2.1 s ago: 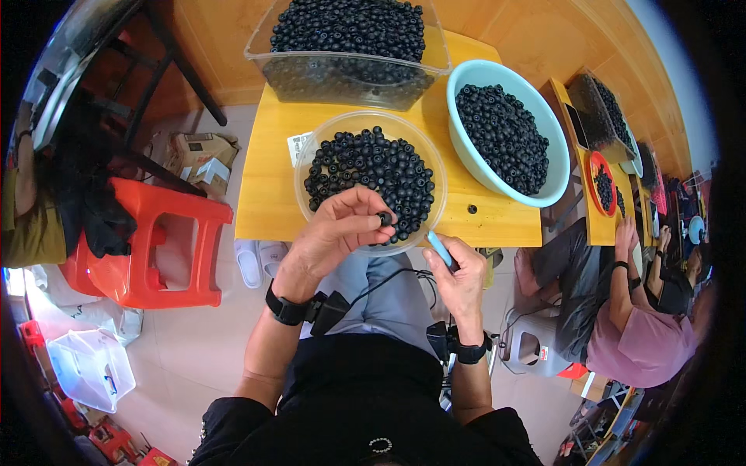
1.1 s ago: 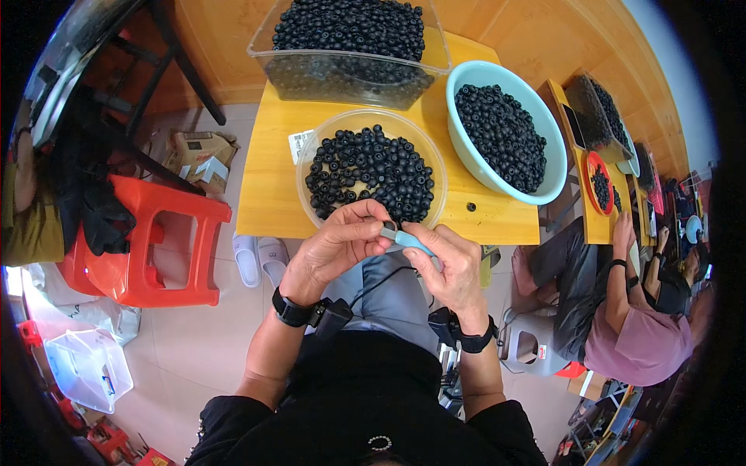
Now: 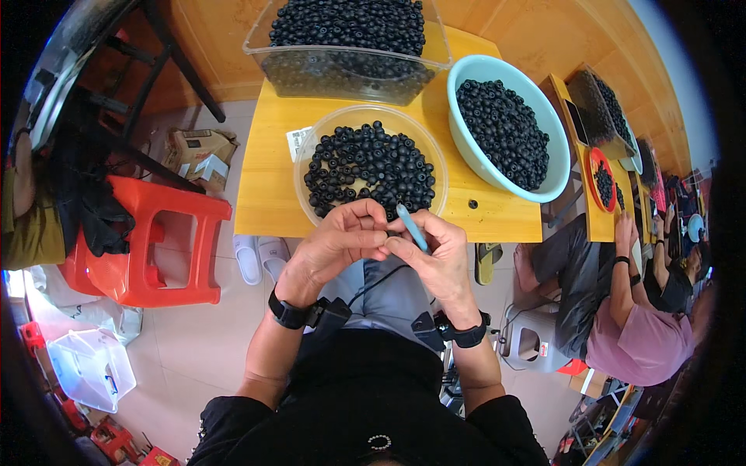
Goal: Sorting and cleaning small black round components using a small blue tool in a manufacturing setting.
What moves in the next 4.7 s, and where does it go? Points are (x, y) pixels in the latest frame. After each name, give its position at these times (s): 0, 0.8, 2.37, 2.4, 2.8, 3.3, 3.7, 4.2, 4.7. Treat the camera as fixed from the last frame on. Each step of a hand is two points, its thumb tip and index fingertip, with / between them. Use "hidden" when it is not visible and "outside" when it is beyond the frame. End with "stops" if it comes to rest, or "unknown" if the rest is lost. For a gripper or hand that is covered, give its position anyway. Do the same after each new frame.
small blue-handled knife: (410, 226) (567, 123) (444, 239) (444, 239) (439, 242) (413, 238) (403, 237) (404, 230) (433, 206)
small black round component: hidden hidden (373, 210) (373, 211) (372, 206) (384, 216) (386, 220) (387, 217) (375, 216)
left hand: (381, 235)/(381, 220) (343, 213)/(346, 201) (364, 211)/(368, 201) (362, 211)/(367, 201) (363, 202)/(382, 190) (371, 213)/(384, 201) (373, 216)/(385, 204) (375, 213)/(380, 208) (362, 212)/(367, 206)
right hand: (388, 241)/(390, 229) (546, 122)/(556, 111) (432, 243)/(434, 234) (431, 243)/(433, 234) (425, 246)/(427, 235) (408, 245)/(412, 228) (401, 247)/(406, 229) (403, 240)/(408, 222) (432, 214)/(436, 202)

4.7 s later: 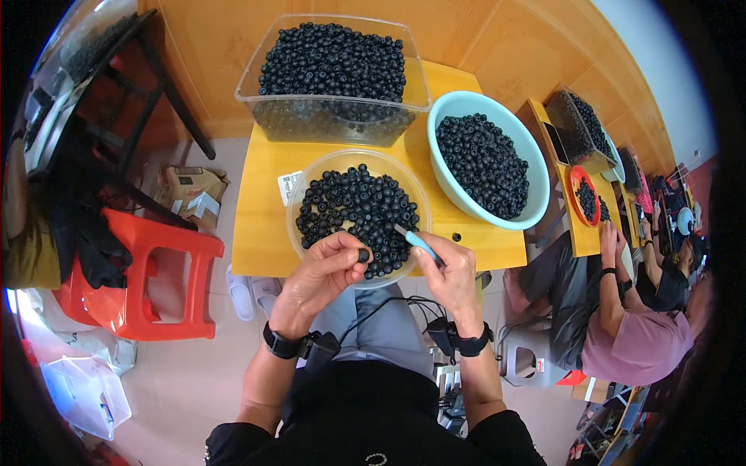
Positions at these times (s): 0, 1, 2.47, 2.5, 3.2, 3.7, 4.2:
small blue-handled knife: (417, 242) (515, 179) (399, 276) (397, 274) (394, 269) (413, 247) (393, 252)
small black round component: hidden hidden (379, 257) (379, 257) (375, 258) (367, 257) (376, 274)
left hand: (352, 252)/(356, 246) (333, 243)/(335, 229) (365, 251)/(373, 243) (365, 251)/(373, 243) (360, 255)/(370, 245) (356, 252)/(363, 245) (369, 270)/(374, 253)
right hand: (417, 250)/(420, 238) (496, 188)/(500, 174) (399, 284)/(403, 265) (397, 285)/(400, 265) (394, 278)/(399, 257) (411, 254)/(411, 241) (379, 270)/(376, 270)

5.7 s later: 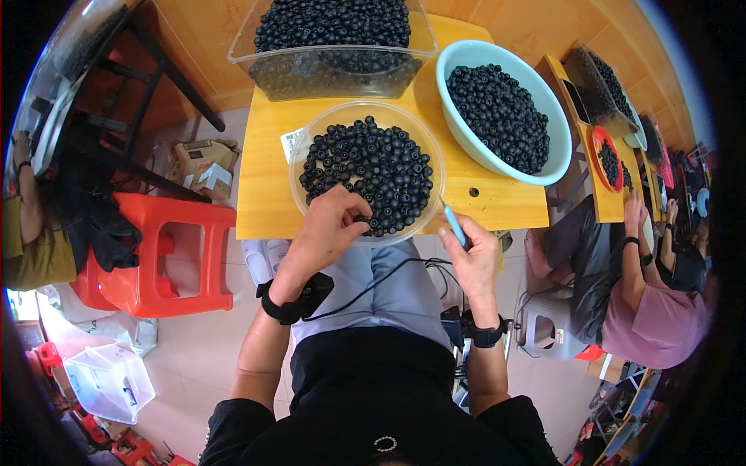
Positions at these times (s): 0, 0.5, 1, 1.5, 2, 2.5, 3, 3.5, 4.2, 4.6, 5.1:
small blue-handled knife: (453, 224) (433, 230) (409, 233) (410, 226) (437, 199) (408, 226) (453, 219) (518, 168) (448, 235) (408, 232) (397, 227)
small black round component: (361, 220) (382, 211) (390, 213) (389, 211) (376, 230) (394, 236) (434, 226) hidden hidden hidden hidden
small black round component: hidden hidden hidden hidden hidden hidden hidden hidden (358, 183) (375, 206) (376, 210)
left hand: (360, 227)/(362, 212) (371, 206)/(381, 194) (377, 207)/(386, 201) (375, 205)/(387, 200) (361, 226)/(372, 217) (385, 233)/(388, 214) (400, 234)/(399, 220) (333, 194)/(341, 183) (351, 185)/(354, 178) (360, 205)/(367, 192) (360, 207)/(368, 196)
right hand: (442, 231)/(446, 219) (425, 238)/(428, 225) (408, 245)/(412, 223) (408, 238)/(414, 216) (435, 207)/(438, 193) (391, 246)/(388, 228) (433, 238)/(434, 221) (507, 176)/(516, 158) (438, 242)/(442, 231) (402, 240)/(405, 223) (394, 239)/(400, 220)

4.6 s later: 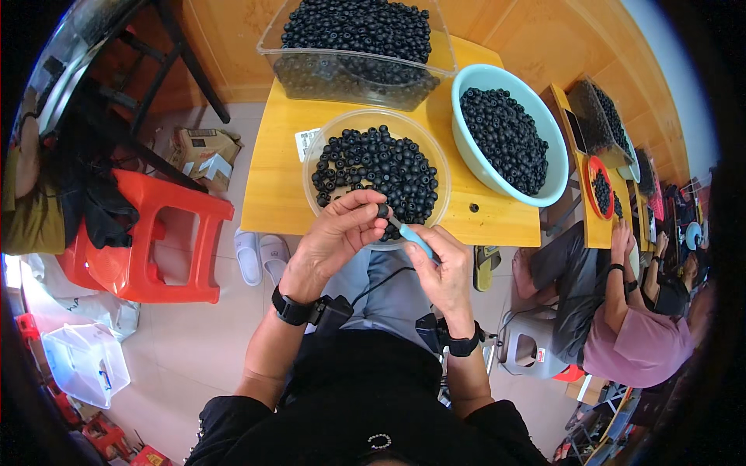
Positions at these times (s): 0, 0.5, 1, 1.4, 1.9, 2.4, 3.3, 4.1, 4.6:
small blue-handled knife: (413, 238) (404, 233) (406, 231) (428, 213) (412, 224) (475, 199) (481, 224) (444, 239) (412, 237)
small black round component: (384, 211) (385, 214) (384, 217) (378, 220) (392, 243) (458, 206) hidden hidden hidden
left hand: (370, 208)/(377, 196) (370, 209)/(379, 201) (369, 212)/(376, 205) (366, 213)/(373, 207) (385, 237)/(386, 219) (381, 222)/(383, 207) (408, 227)/(412, 216) (385, 210)/(392, 201) (380, 217)/(391, 206)
right hand: (407, 246)/(411, 229) (400, 243)/(407, 226) (401, 240)/(408, 223) (426, 218)/(431, 209) (394, 237)/(394, 231) (455, 216)/(457, 204) (469, 231)/(470, 223) (433, 241)/(438, 229) (408, 247)/(415, 228)

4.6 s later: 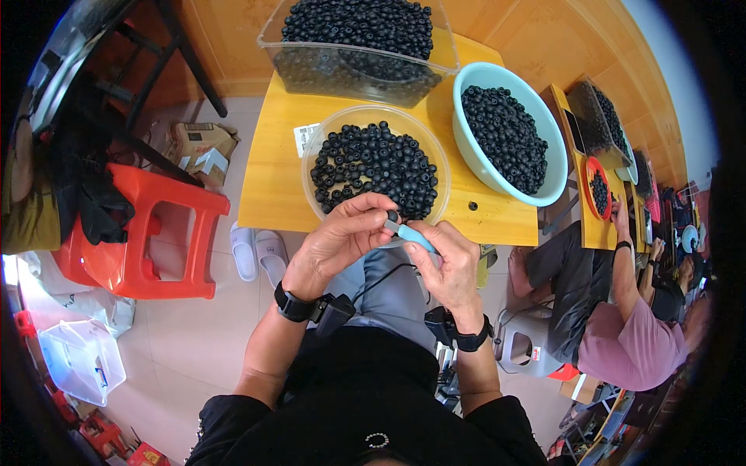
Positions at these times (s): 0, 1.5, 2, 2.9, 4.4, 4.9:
small blue-handled knife: (411, 235) (420, 233) (557, 158) (471, 227) (423, 242) (420, 235)
small black round component: (393, 217) (403, 241) hidden hidden hidden hidden
small black round component: hidden hidden hidden (393, 232) (406, 221) (400, 221)
left hand: (380, 215)/(390, 203) (397, 238)/(400, 220) (375, 211)/(374, 199) (393, 236)/(398, 231) (394, 217)/(401, 208) (386, 218)/(393, 211)
right hand: (407, 245)/(414, 226) (399, 251)/(399, 233) (536, 157)/(543, 145) (460, 230)/(461, 224) (418, 253)/(425, 235) (416, 244)/(423, 225)

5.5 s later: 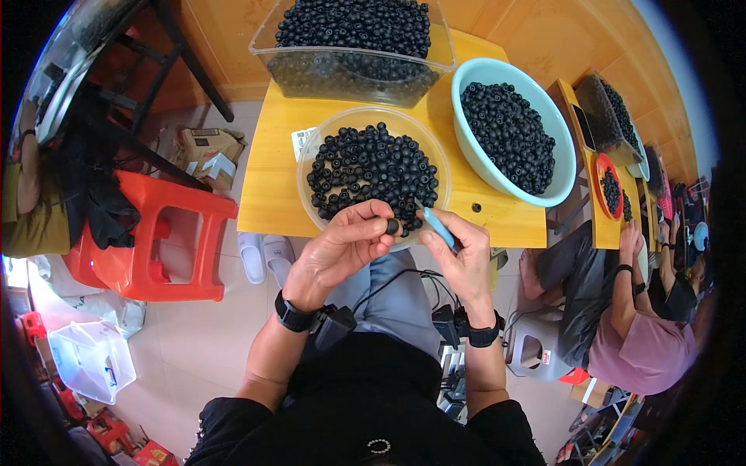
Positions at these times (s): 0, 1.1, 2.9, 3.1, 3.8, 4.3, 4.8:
small blue-handled knife: (436, 225) (412, 244) (474, 173) (431, 173) (417, 211) (411, 230) (419, 218)
left hand: (380, 222)/(385, 212) (381, 222)/(388, 212) (343, 205)/(344, 197) (345, 205)/(345, 198) (362, 216)/(364, 208) (373, 220)/(385, 215) (370, 209)/(381, 202)
right hand: (422, 233)/(424, 217) (409, 255)/(417, 240) (479, 177)/(483, 166) (435, 186)/(437, 175) (392, 225)/(401, 212) (381, 232)/(397, 222) (418, 230)/(416, 213)

